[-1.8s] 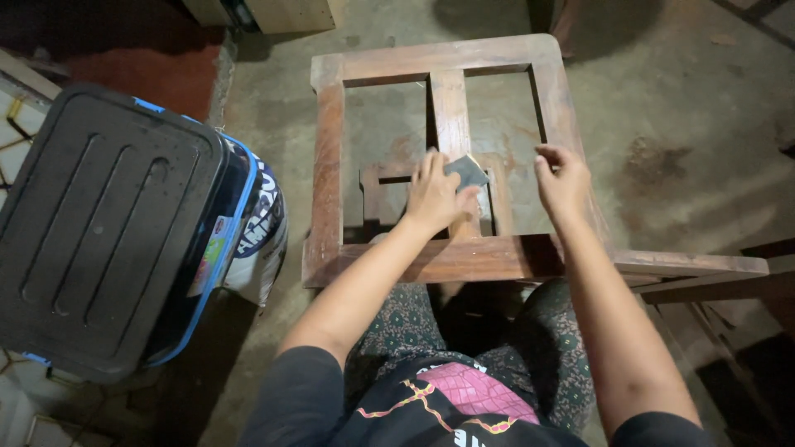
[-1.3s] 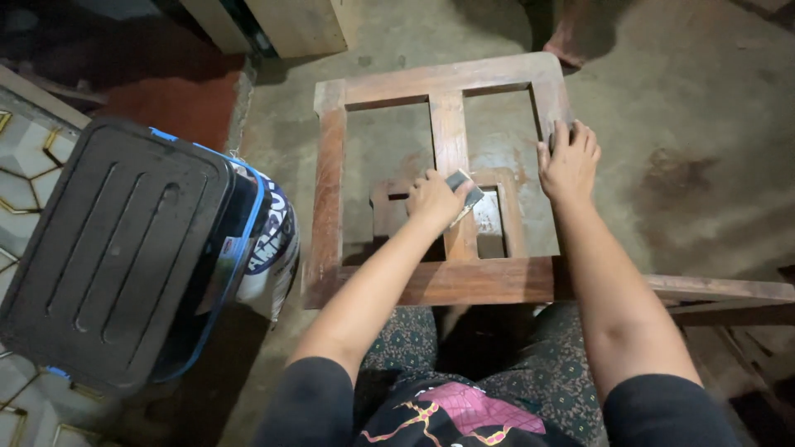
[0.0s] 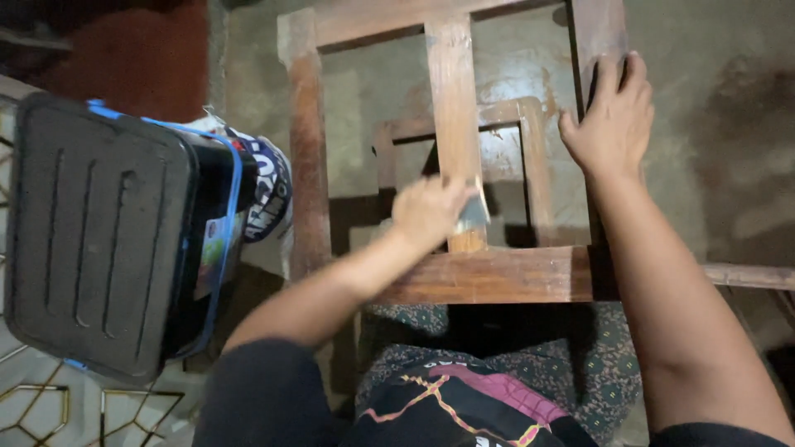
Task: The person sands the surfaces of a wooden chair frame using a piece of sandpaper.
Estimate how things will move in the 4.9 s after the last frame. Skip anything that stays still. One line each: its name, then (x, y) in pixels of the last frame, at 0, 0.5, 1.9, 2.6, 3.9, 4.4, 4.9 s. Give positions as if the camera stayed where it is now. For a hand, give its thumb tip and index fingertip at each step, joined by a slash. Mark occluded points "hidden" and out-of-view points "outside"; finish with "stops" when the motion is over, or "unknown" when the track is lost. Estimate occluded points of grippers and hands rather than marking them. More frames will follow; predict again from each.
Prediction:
folded dark sandpaper: (470, 209) (471, 165) (485, 218) (473, 208) (482, 187) (466, 24) (474, 145)
left hand: (481, 195)/(460, 189) (442, 156)/(452, 124) (500, 199)/(476, 185) (488, 190)/(455, 193) (462, 180)/(465, 160) (437, 19)/(441, 15) (462, 129)/(450, 135)
right hand: (569, 115)/(605, 66) (574, 113)/(603, 56) (581, 116)/(601, 45) (580, 117)/(601, 48) (508, 221)/(516, 237) (514, 221)/(523, 237) (496, 233)/(496, 230)

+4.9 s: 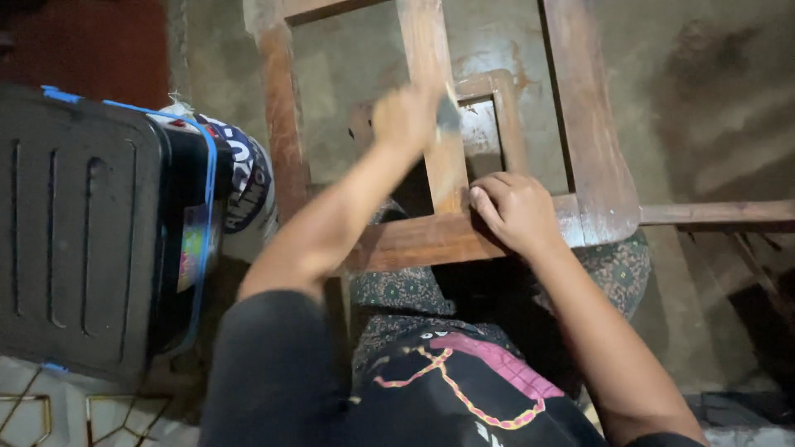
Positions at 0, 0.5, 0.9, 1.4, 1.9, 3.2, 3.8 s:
folded dark sandpaper: (447, 113) (459, 196) (470, 177) (471, 207) (474, 186) (369, 57) (363, 96)
left hand: (435, 98)/(424, 105) (462, 180)/(444, 171) (462, 162)/(451, 156) (470, 187)/(450, 192) (469, 177)/(460, 176) (358, 20)/(342, 58) (357, 58)/(340, 91)
right hand: (473, 191)/(474, 190) (474, 274)/(479, 202) (478, 268)/(482, 204) (475, 275)/(495, 196) (475, 275)/(497, 176) (461, 260)/(484, 191) (461, 266)/(483, 201)

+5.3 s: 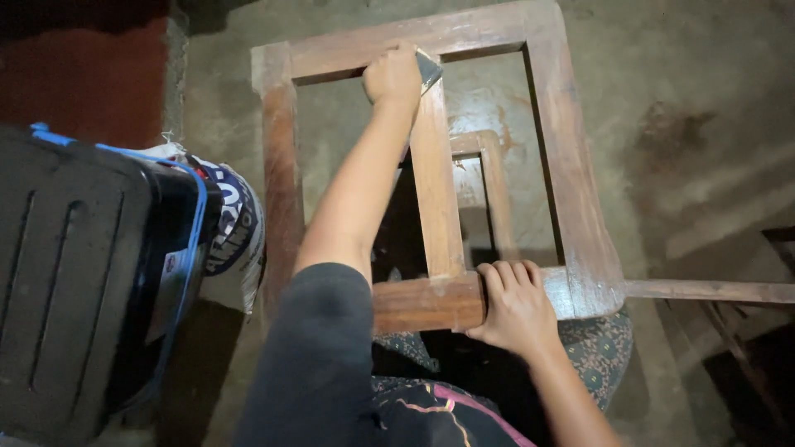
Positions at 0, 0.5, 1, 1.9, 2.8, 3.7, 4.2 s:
folded dark sandpaper: (426, 71) (447, 162) (461, 235) (445, 193) (441, 126) (467, 220) (438, 76)
left hand: (409, 50)/(396, 55) (436, 151)/(426, 160) (450, 222)/(450, 205) (433, 182)/(422, 181) (410, 122)/(418, 111) (446, 202)/(447, 193) (415, 61)/(413, 65)
right hand: (468, 326)/(480, 269) (472, 333)/(479, 271) (472, 333)/(481, 273) (469, 334)/(481, 273) (523, 263)/(501, 245) (470, 265)/(483, 254) (472, 263)/(490, 272)

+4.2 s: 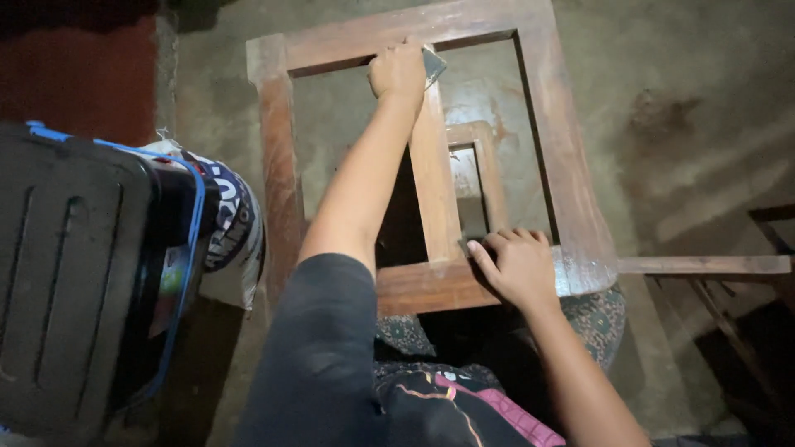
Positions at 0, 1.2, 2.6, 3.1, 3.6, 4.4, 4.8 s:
folded dark sandpaper: (431, 66) (461, 229) (461, 252) (450, 193) (426, 91) (433, 54) (451, 241)
left hand: (408, 51)/(406, 56) (464, 215)/(453, 206) (475, 237)/(453, 236) (437, 179)/(432, 177) (402, 81)/(409, 79) (413, 37)/(409, 44) (451, 211)/(432, 212)
right hand: (469, 246)/(487, 255) (478, 246)/(487, 255) (485, 245)/(488, 252) stops

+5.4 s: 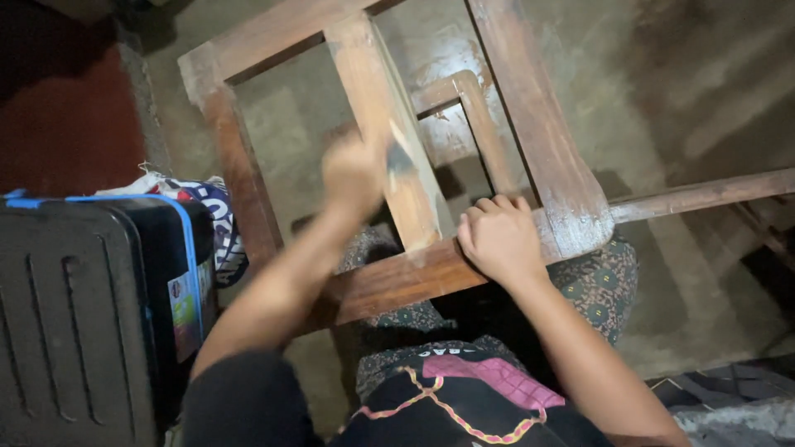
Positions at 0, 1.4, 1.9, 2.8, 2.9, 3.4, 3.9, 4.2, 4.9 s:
folded dark sandpaper: (399, 155) (374, 49) (398, 106) (281, 102) (276, 106) (293, 126) (397, 207) (370, 13) (376, 204)
left hand: (383, 142)/(381, 139) (363, 28)/(353, 55) (388, 90)/(382, 103) (267, 74)/(263, 105) (261, 72)/(261, 107) (282, 93)/(279, 126) (399, 175)/(382, 188) (347, 22)/(347, 19) (355, 194)/(355, 197)
right hand: (464, 216)/(475, 227) (465, 222)/(472, 227) (462, 220)/(468, 223) (452, 213)/(461, 222) (451, 215)/(462, 226) (454, 219)/(462, 229) (455, 221)/(463, 230) (455, 215)/(464, 226) (374, 299)/(367, 224)

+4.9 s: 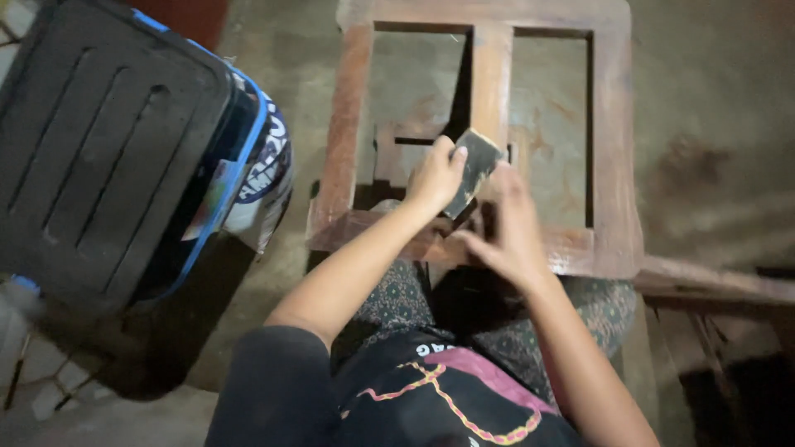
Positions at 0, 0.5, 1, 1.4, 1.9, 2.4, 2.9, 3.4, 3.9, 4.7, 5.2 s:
folded dark sandpaper: (472, 168) (446, 131) (469, 163) (485, 59) (474, 167) (463, 95) (472, 32) (470, 155) (468, 115) (470, 177) (472, 41)
left hand: (463, 150)/(454, 156) (437, 140)/(431, 142) (368, 105)/(334, 65) (358, 104)/(333, 63) (360, 108)/(335, 63) (372, 106)/(363, 69) (380, 116)/(376, 117) (381, 121)/(377, 120) (373, 115)/(373, 120) (378, 117)/(375, 119) (374, 111)/(371, 115)
right hand: (460, 230)/(496, 162) (437, 178)/(443, 129) (453, 194)/(465, 165) (482, 80)/(488, 39) (480, 196)/(462, 146) (475, 124)/(456, 81) (461, 57)/(468, 24) (485, 183)/(467, 140) (468, 154)/(460, 102) (480, 208)/(465, 160) (466, 89)/(464, 40)

